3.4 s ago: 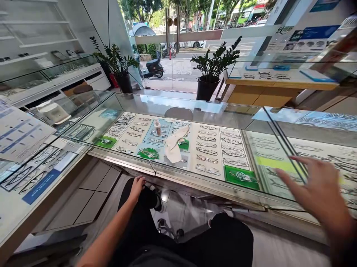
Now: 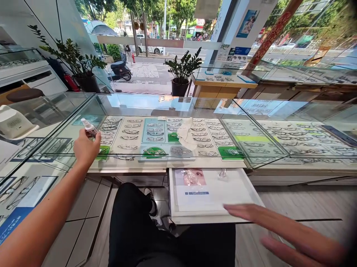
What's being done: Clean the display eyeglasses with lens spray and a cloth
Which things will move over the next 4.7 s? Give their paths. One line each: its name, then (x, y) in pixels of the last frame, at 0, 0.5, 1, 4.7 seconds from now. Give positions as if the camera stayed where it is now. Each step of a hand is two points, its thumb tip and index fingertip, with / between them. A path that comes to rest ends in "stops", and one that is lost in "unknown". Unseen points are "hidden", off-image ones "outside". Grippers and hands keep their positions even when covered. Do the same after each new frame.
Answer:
white cleaning cloth: (186, 133) (186, 133) (189, 136) (129, 132)
left hand: (100, 134)/(91, 131) (96, 135)/(74, 128) (189, 148)/(188, 139) unknown
right hand: (258, 225)/(252, 201) (183, 152)/(180, 148) (180, 148)/(176, 142) (185, 154)/(183, 155)

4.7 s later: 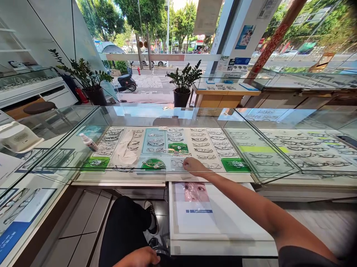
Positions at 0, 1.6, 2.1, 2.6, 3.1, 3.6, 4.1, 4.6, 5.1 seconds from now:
black-framed eyeglasses: (176, 139) (176, 139) (173, 137) (173, 147) (172, 206) (169, 139) (171, 137) (175, 138) (175, 138)
right hand: (185, 166)/(184, 168) (178, 147)/(179, 148) (176, 143)/(177, 145) (179, 148)/(178, 149) (185, 198)/(183, 201) (177, 138)/(178, 140) (176, 137)/(176, 138) (175, 134)/(173, 135) (171, 187)/(181, 191)

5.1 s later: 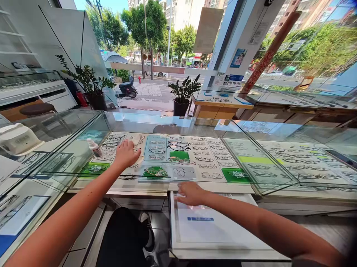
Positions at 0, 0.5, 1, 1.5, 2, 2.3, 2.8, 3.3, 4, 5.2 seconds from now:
white drawer with blue-labelled eye leaflet: (218, 224) (218, 224) (218, 224) (218, 224) (218, 224) (218, 224) (218, 224) (218, 224) (218, 224) (214, 210)
thin metal-framed eyeglasses: (176, 139) (176, 139) (176, 139) (176, 140) (176, 159) (179, 192) (176, 144) (176, 135) (176, 136) (176, 139)
left hand: (139, 149)/(135, 147) (138, 150)/(133, 151) (137, 151)/(132, 152) (138, 150)/(133, 151) (139, 149)/(135, 148) (139, 149)/(135, 146) (139, 149)/(134, 146) (139, 148)/(135, 146) (139, 148)/(135, 147) (130, 145)/(129, 145)
right hand: (174, 196)/(184, 201) (180, 145)/(180, 144) (177, 142)/(177, 143) (175, 141)/(176, 140) (173, 164)/(174, 161) (186, 193)/(185, 194) (182, 150)/(184, 153) (179, 136)/(179, 137) (180, 136)/(179, 136) (224, 187)/(225, 176)

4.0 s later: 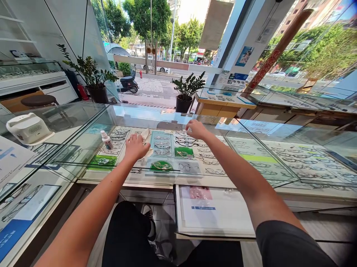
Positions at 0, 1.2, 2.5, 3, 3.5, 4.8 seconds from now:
white drawer with blue-labelled eye leaflet: (219, 211) (219, 202) (211, 191) stops
white drawer with portrait leaflet: (129, 185) (129, 185) (129, 185) (126, 186) (127, 190) (122, 222)
left hand: (148, 143)/(143, 141) (140, 139)/(138, 139) (146, 190)/(144, 196) (142, 183)/(140, 188) (140, 194)/(137, 200) outside
right hand: (188, 132)/(187, 132) (232, 181)/(232, 171) (223, 163)/(221, 160) (221, 165)/(221, 159) (213, 173)/(220, 159) (229, 140)/(220, 143)

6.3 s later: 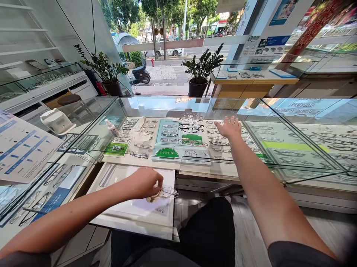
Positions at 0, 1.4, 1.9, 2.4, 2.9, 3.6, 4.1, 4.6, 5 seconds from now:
clear light-framed eyeglasses: (165, 193) (165, 141) stops
dark slim-framed eyeglasses: (169, 139) (169, 139) (169, 139) (169, 139) (170, 136) (164, 152) (164, 181) (163, 126) (163, 126)
left hand: (158, 186)/(158, 187) (151, 129)/(147, 129) (165, 154)/(164, 157) (169, 142)/(169, 134) (170, 140)/(168, 140) (162, 155)/(161, 155) (157, 183)/(156, 185) (159, 129)/(157, 128) (160, 128)/(159, 129)

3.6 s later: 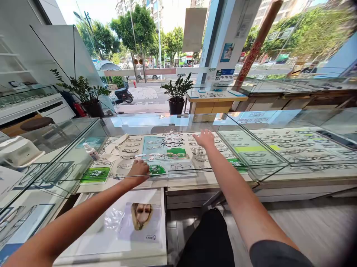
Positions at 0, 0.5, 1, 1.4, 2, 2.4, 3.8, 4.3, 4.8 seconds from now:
dark slim-framed eyeglasses: (150, 171) (151, 203) (146, 144) (147, 144) (148, 144) (149, 142) stops
thin wire-framed eyeglasses: (154, 149) (154, 149) (154, 149) (154, 149) (154, 149) (154, 149) (154, 149) (153, 158) (153, 171)
left hand: (147, 174)/(147, 175) (143, 207)/(141, 209) (142, 147)/(140, 147) (144, 146)/(142, 147) (147, 149)/(144, 148) (150, 144)/(147, 146) unknown

